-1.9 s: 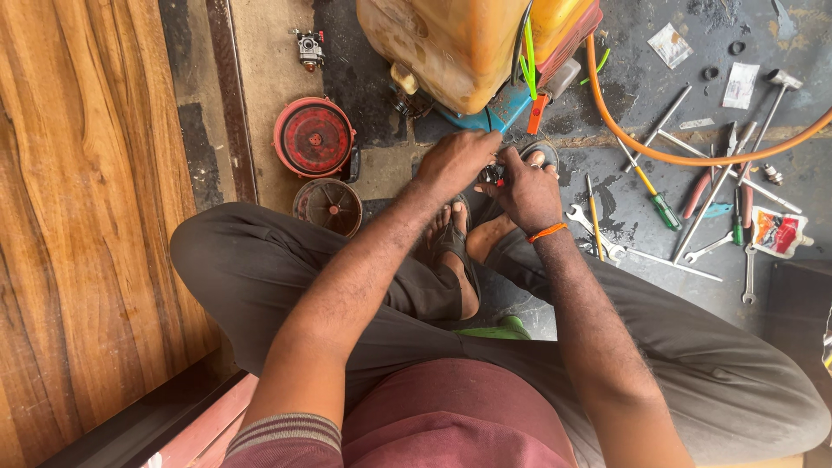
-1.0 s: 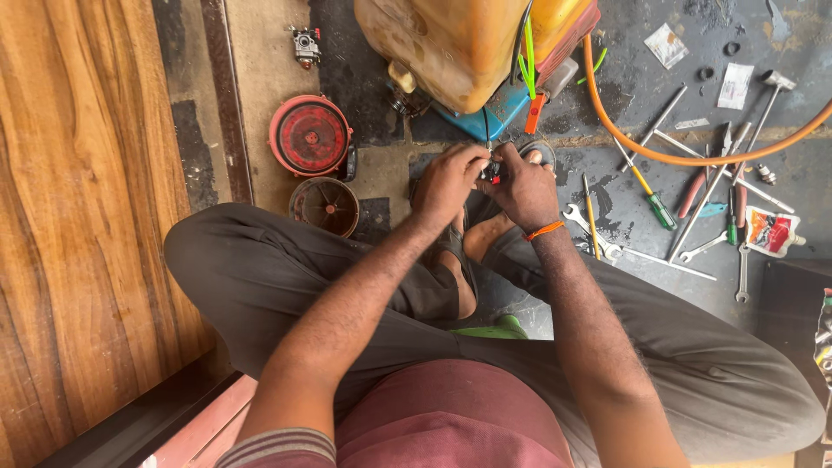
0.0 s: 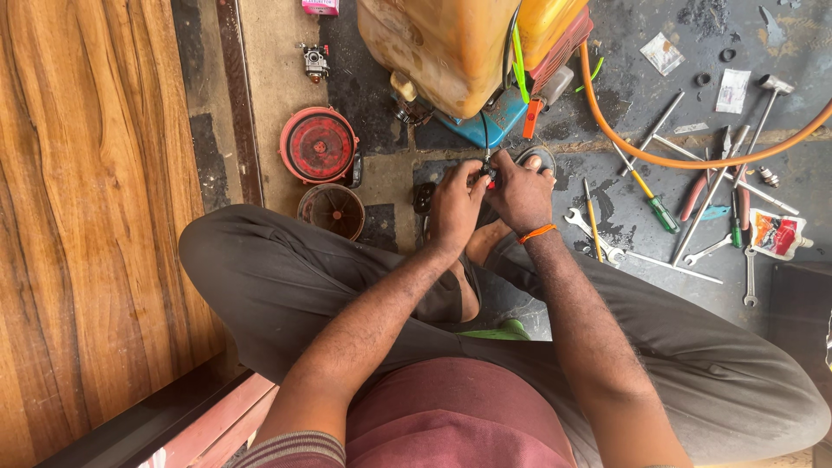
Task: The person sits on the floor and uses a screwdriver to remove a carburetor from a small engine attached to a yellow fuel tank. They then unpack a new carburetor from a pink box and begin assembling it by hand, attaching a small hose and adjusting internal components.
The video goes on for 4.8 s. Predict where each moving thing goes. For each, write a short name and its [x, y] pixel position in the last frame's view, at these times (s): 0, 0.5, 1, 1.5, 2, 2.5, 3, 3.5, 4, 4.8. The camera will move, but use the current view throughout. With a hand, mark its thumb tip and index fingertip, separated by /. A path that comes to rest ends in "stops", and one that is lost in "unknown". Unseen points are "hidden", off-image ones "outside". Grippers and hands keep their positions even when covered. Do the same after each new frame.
small metal carburetor with red lever: [489, 174] [488, 174] [491, 175] [490, 173] [488, 175] [488, 174] [491, 172] [507, 163] stops
left hand: [486, 180]/[480, 165] [490, 172]/[478, 156] [490, 173]/[481, 164] [485, 170]/[479, 163] [483, 169]/[478, 160] [482, 169]/[477, 163] [484, 170]/[479, 158] [450, 143]/[456, 149] [385, 103]/[384, 102] [385, 111]/[394, 119]
right hand: [487, 184]/[497, 165] [485, 185]/[494, 163] [487, 182]/[496, 161] [486, 182]/[495, 160] [482, 187]/[494, 162] [481, 187]/[496, 161] [480, 187]/[499, 155] [491, 173]/[506, 173] [493, 177]/[510, 167] [492, 171]/[513, 158]

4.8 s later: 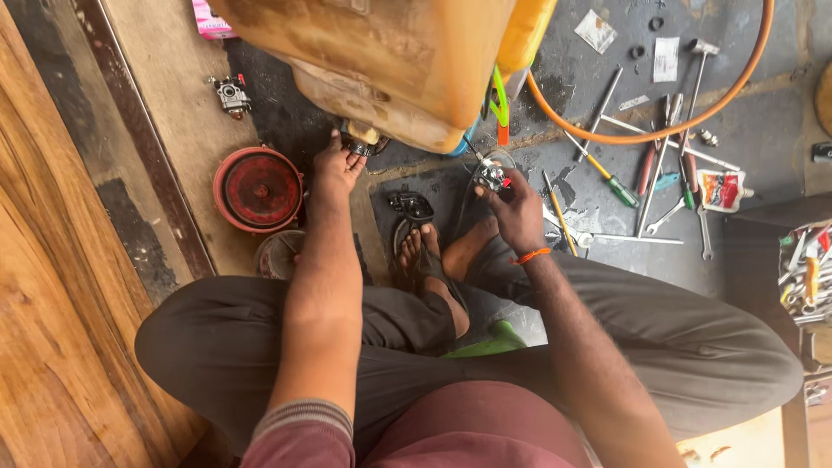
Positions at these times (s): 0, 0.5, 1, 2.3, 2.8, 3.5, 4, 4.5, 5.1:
small metal carburetor with red lever: [491, 175] [496, 172] [494, 166] [429, 192] [435, 188] [438, 185] [436, 183] [439, 185] [443, 187]
small silver spanner: [667, 216] [667, 216] [667, 216] [667, 216] [686, 199] [638, 186] [582, 170] [450, 188] [450, 190]
left hand: [338, 126]/[349, 132] [335, 124]/[336, 126] [348, 140]/[362, 148] [451, 193]/[441, 180] [457, 191]/[448, 178] [457, 191]/[448, 177] [454, 188]/[442, 177] [456, 185]/[434, 175] [453, 189]/[432, 178]
right hand: [478, 187]/[496, 168] [482, 186]/[500, 164] [482, 184]/[501, 162] [669, 212]/[686, 212] [660, 218]/[672, 219] [661, 210]/[666, 213] [578, 188]/[567, 180] [471, 197]/[465, 186] [468, 198]/[460, 187]

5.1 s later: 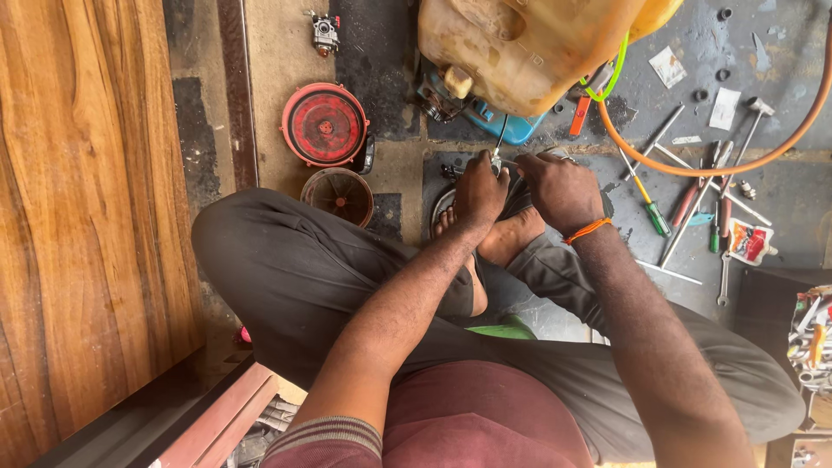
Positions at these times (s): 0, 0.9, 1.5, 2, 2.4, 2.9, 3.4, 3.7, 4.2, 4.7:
small metal carburetor with red lever: [495, 165] [536, 166] [556, 157] stops
left hand: [505, 169]/[487, 154] [549, 165]/[545, 164] [537, 135]/[547, 134] [541, 135]/[548, 137] [542, 134]/[549, 135] [537, 139]/[540, 140] [537, 135]/[541, 139] [533, 140]/[540, 140] [537, 139]/[537, 143] [537, 143]/[546, 141]
right hand: [527, 172]/[520, 162] [537, 191]/[554, 166] [542, 170]/[565, 172] [542, 171]/[565, 166] [540, 170]/[565, 166] [538, 172]/[563, 166] [535, 174]/[560, 166] [536, 176]/[561, 167] stops

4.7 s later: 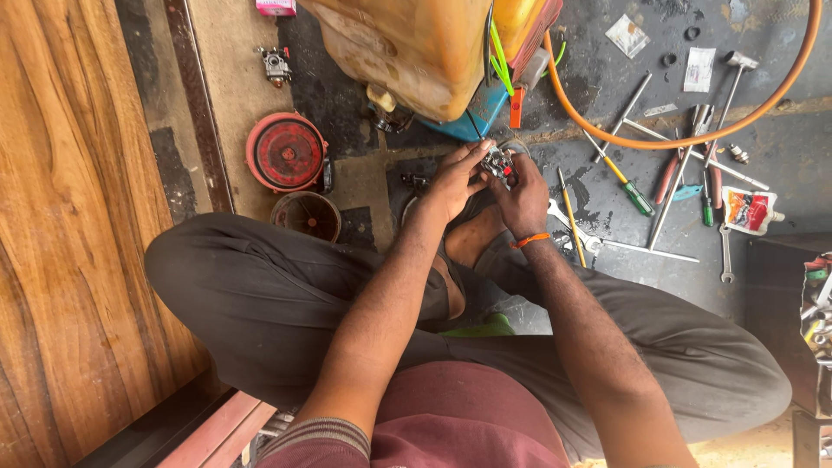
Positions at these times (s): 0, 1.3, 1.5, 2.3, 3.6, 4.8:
small metal carburetor with red lever: [498, 164] [478, 179] [472, 183] [461, 179] [467, 183] [510, 140]
small silver spanner: hidden hidden [497, 176] [482, 156] hidden [636, 214]
left hand: [481, 148]/[492, 145] [491, 169]/[485, 164] [484, 167]/[478, 166] [448, 149]/[465, 172] [456, 158]/[471, 173] [364, 112]/[376, 115]
right hand: [483, 179]/[508, 174] [478, 199]/[487, 182] [492, 190]/[491, 182] [469, 171]/[460, 156] [496, 185]/[476, 164] [501, 154]/[515, 131]

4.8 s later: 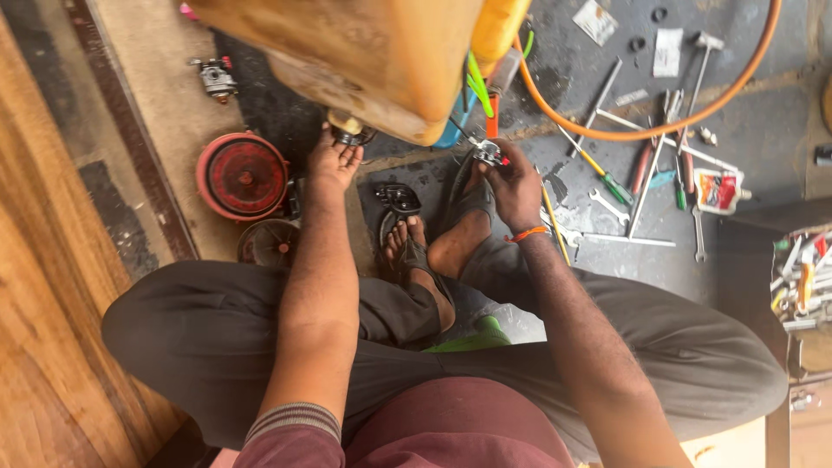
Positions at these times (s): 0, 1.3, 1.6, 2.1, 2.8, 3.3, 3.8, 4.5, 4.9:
small metal carburetor with red lever: [490, 155] [489, 160] [490, 163] [490, 157] [490, 172] [463, 176] [457, 183] [463, 174] [469, 172]
thin black fuel hose: hidden hidden hidden hidden hidden [499, 91] [496, 128] [506, 140] [509, 144]
neon green fuel hose: [478, 86] [478, 86] [478, 86] [478, 86] [478, 86] [506, 64] [491, 122] [480, 136] hidden
left hand: [327, 126]/[340, 128] [333, 132]/[340, 132] [328, 127]/[341, 135] [324, 120]/[328, 128] [401, 152]/[423, 161] [455, 150]/[472, 162] [448, 152]/[467, 161] [455, 142]/[462, 151] [458, 141]/[465, 146]
right hand: [482, 171]/[495, 145] [480, 174]/[495, 148] [480, 177]/[494, 152] [483, 174]/[498, 148] [475, 185]/[495, 161] [507, 96]/[525, 77] [507, 147]/[500, 139] [513, 187]/[507, 176] [500, 204]/[503, 193]

